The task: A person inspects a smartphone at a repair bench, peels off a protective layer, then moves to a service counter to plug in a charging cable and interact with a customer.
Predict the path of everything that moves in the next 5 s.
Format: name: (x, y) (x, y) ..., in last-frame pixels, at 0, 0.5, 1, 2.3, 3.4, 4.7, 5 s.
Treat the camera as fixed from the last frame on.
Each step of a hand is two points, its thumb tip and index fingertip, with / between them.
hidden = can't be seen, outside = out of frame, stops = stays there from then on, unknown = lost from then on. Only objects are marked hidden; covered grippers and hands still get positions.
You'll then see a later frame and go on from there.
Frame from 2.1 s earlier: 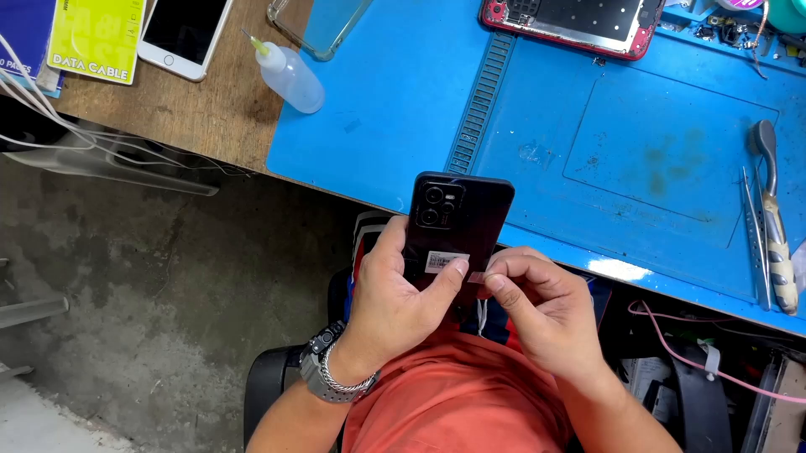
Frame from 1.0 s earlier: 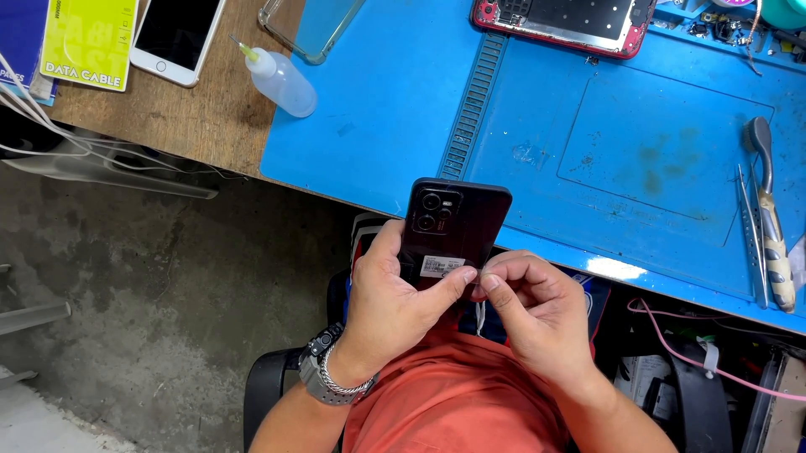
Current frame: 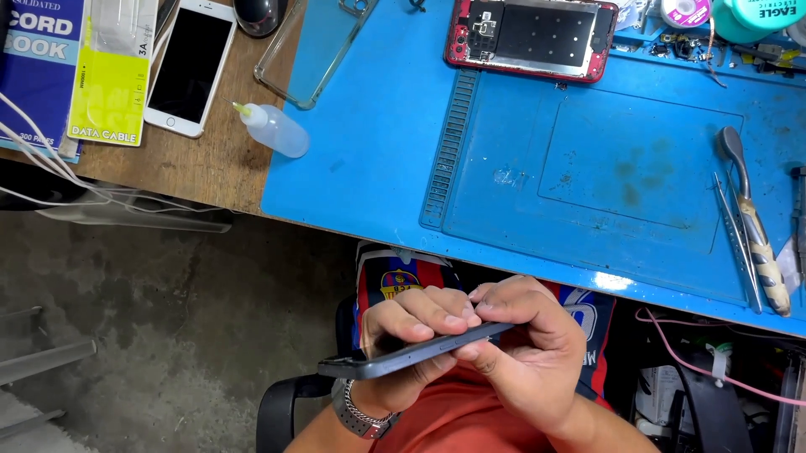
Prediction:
dark blue Realme smartphone: (416, 351) (394, 347) (372, 347) (542, 176) (530, 180) (418, 338) (419, 290)
small clear tape strip: hidden hidden hidden hidden hidden (458, 309) (488, 285)
left hand: (455, 355)/(423, 342) (430, 364)/(402, 338) (350, 345)/(401, 347) (344, 215)/(341, 207) (348, 208)/(352, 215) (441, 374)/(455, 312) (446, 316)/(446, 287)
right hand: (464, 349)/(484, 315) (455, 340)/(460, 316) (449, 336)/(458, 329) (576, 248)/(562, 197) (555, 255)/(537, 234) (460, 317)/(456, 309) (524, 292)/(522, 294)

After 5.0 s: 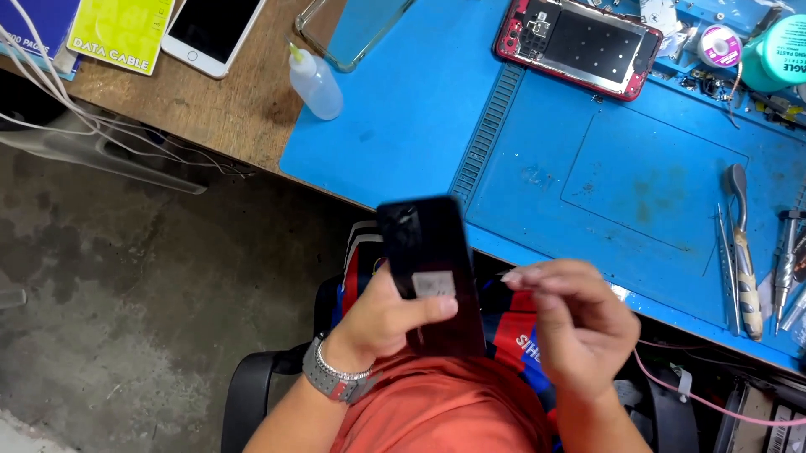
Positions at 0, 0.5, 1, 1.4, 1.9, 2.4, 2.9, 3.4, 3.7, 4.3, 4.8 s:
dark blue Realme smartphone: (432, 274) (462, 254) (460, 255) (461, 256) (459, 256) (455, 252) (409, 274) (411, 338) (413, 336) (415, 328) (402, 299)
small clear tape strip: (506, 277) (510, 331) (471, 330) (470, 328) (470, 329) (465, 321) hidden hidden hidden hidden hidden
left hand: (456, 303)/(459, 275) (454, 284)/(462, 252) (458, 294)/(454, 249) (468, 314)/(446, 253) (470, 320)/(442, 253) (464, 308)/(446, 256) (470, 316)/(479, 286) (486, 349)/(461, 323) (490, 349)/(463, 321) (486, 347)/(459, 316) (470, 338)/(456, 301)
right hand: (541, 288)/(540, 289) (523, 324)/(522, 287) (483, 328)/(506, 307) (479, 334)/(492, 305) (475, 328)/(488, 305) (495, 327)/(509, 314) (494, 320)/(490, 314) (507, 342)/(513, 319) (507, 344)/(512, 321) (516, 338)/(513, 316) (505, 320)/(502, 312)

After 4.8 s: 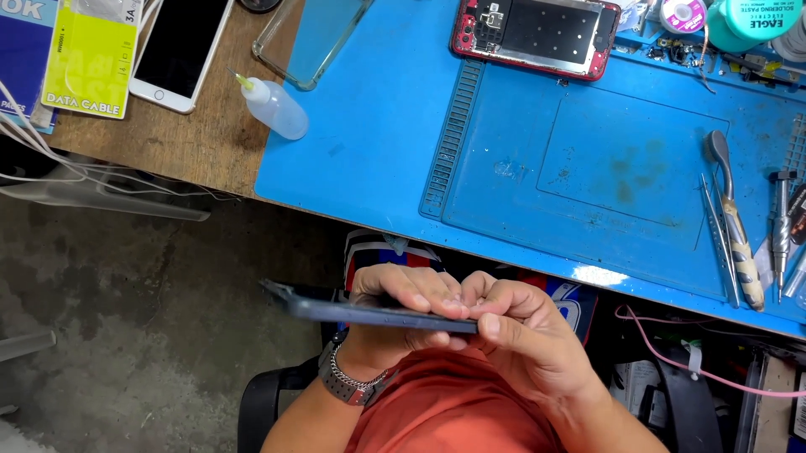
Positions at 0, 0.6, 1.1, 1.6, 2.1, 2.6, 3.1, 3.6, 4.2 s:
dark blue Realme smartphone: (375, 312) (383, 273) (459, 288) (589, 195) (581, 201) (578, 201) (572, 208) (566, 214) (560, 216)
small clear tape strip: hidden hidden hidden (621, 222) (613, 229) (609, 227) (599, 233) (591, 238) (586, 238)
left hand: (443, 346)/(425, 311) (440, 288)/(447, 271) (453, 286)/(454, 271) (323, 201)/(326, 187) (335, 213)/(336, 203) (345, 213)/(333, 216) (342, 212)/(336, 214) (323, 215)/(326, 198) (326, 215)/(328, 203)
right hand: (485, 321)/(480, 314) (471, 310)/(469, 294) (463, 317)/(456, 308) (590, 228)/(593, 200) (581, 233)/(585, 202) (579, 234)/(582, 206) (573, 241)/(570, 223) (565, 244)/(559, 226) (560, 246)/(553, 228)

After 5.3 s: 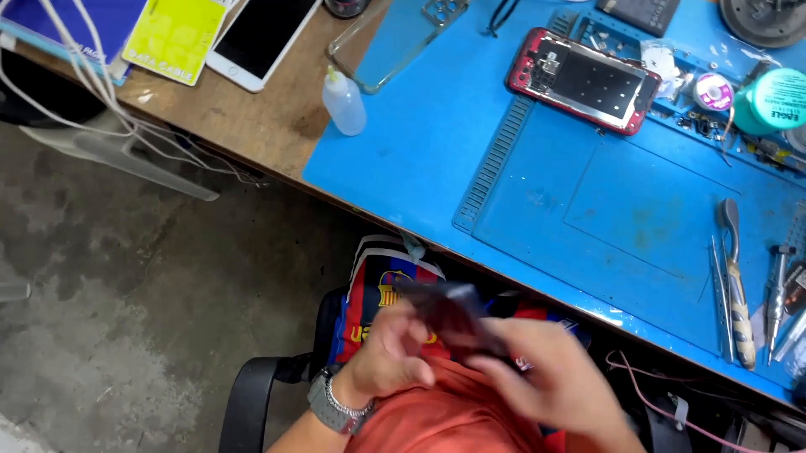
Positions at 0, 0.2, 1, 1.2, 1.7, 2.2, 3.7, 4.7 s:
dark blue Realme smartphone: (460, 327) (423, 329) (443, 342) (437, 341) (445, 324) (440, 314) (438, 316) (435, 320)
small clear tape strip: hidden hidden (507, 321) (504, 329) (484, 324) (479, 309) (476, 295) (474, 305)
left hand: (429, 377)/(417, 348) (433, 350)/(450, 303) (448, 325)/(447, 295) (449, 328)/(435, 315) (465, 314)/(447, 293) (473, 310)/(439, 294) (459, 287)/(441, 277) (463, 295)/(439, 286)
right hand: (470, 362)/(458, 339) (496, 340)/(498, 320) (525, 317)/(523, 313) (523, 326)/(513, 332) (503, 328)/(491, 336) (506, 319)/(498, 284) (486, 298)/(484, 303) (497, 301)/(495, 311)

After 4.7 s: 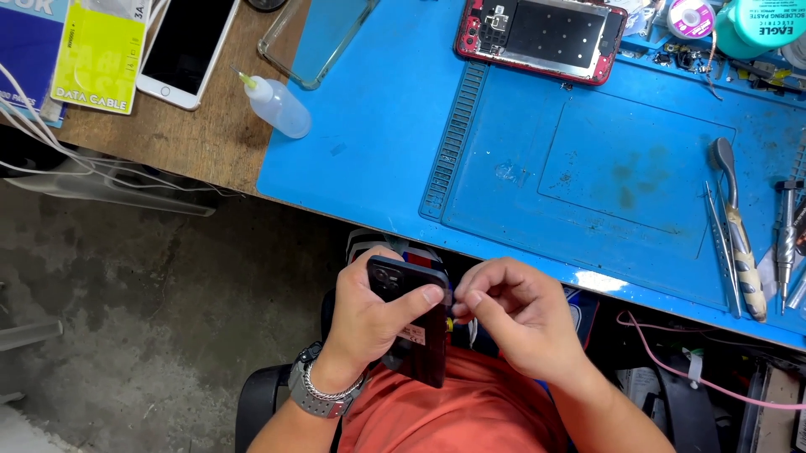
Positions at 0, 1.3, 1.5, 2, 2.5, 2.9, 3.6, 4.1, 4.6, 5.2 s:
dark blue Realme smartphone: (411, 320) (397, 350) (397, 352) (404, 330) (421, 322) (556, 216) stops
small clear tape strip: (448, 299) hidden hidden hidden hidden hidden hidden hidden (592, 153) (593, 152)
left hand: (436, 290)/(413, 283) (431, 375)/(413, 344) (425, 384)/(415, 350) (424, 357)/(421, 326) (385, 283)/(398, 249) (324, 197)/(331, 181) (332, 206)/(337, 194) (332, 205)/(342, 210) (344, 206)/(343, 204) (334, 211)/(338, 200)
right hand: (470, 293)/(469, 303) (444, 370)/(448, 346) (440, 380)/(450, 358) (442, 361)/(456, 350) (448, 337)/(434, 331) (569, 251)/(562, 227) (586, 241)/(604, 255) (580, 247)/(586, 226) (572, 254)/(565, 232) (571, 252)/(562, 230)

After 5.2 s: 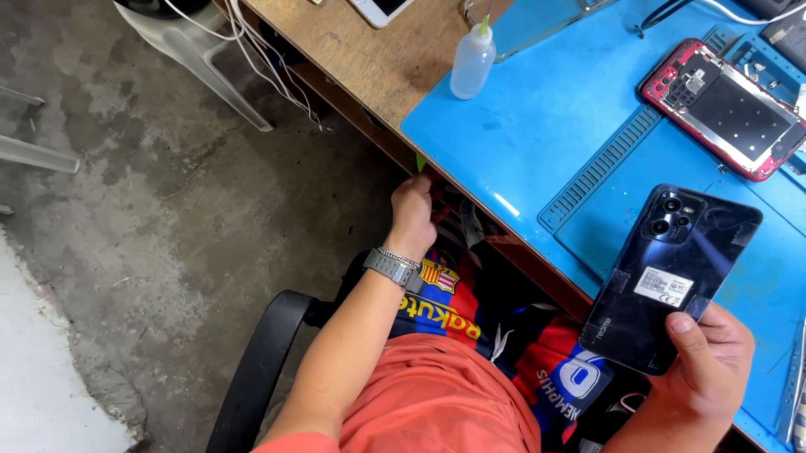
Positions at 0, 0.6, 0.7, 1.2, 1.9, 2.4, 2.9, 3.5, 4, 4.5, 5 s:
dark blue Realme smartphone: (670, 278) (655, 280) (650, 285) (579, 340) (539, 326) (557, 324) (557, 279) stops
small clear tape strip: (695, 306) hidden hidden hidden hidden hidden (536, 252) (532, 259) stops
small clear tape strip: (744, 235) hidden hidden hidden hidden hidden (502, 317) hidden hidden hidden hidden
small clear tape strip: hidden hidden hidden hidden (603, 312) (575, 337) (550, 358) (537, 346) stops
left hand: (431, 180)/(439, 172) (431, 191)/(433, 194) (440, 224)/(441, 222) (527, 344)/(553, 266) (543, 367)/(600, 312) (552, 362)/(588, 276) (542, 300)/(554, 270) (547, 331)/(543, 287) stops
right hand: (676, 315)/(665, 292) (665, 314)/(651, 298) (658, 320)/(645, 297) (665, 340)/(671, 284) (597, 322)/(603, 317) (629, 318)/(632, 324) (578, 353)/(571, 367) (551, 351)/(549, 359) (550, 359)/(546, 360) (547, 357)/(545, 359) (555, 354)/(558, 353)

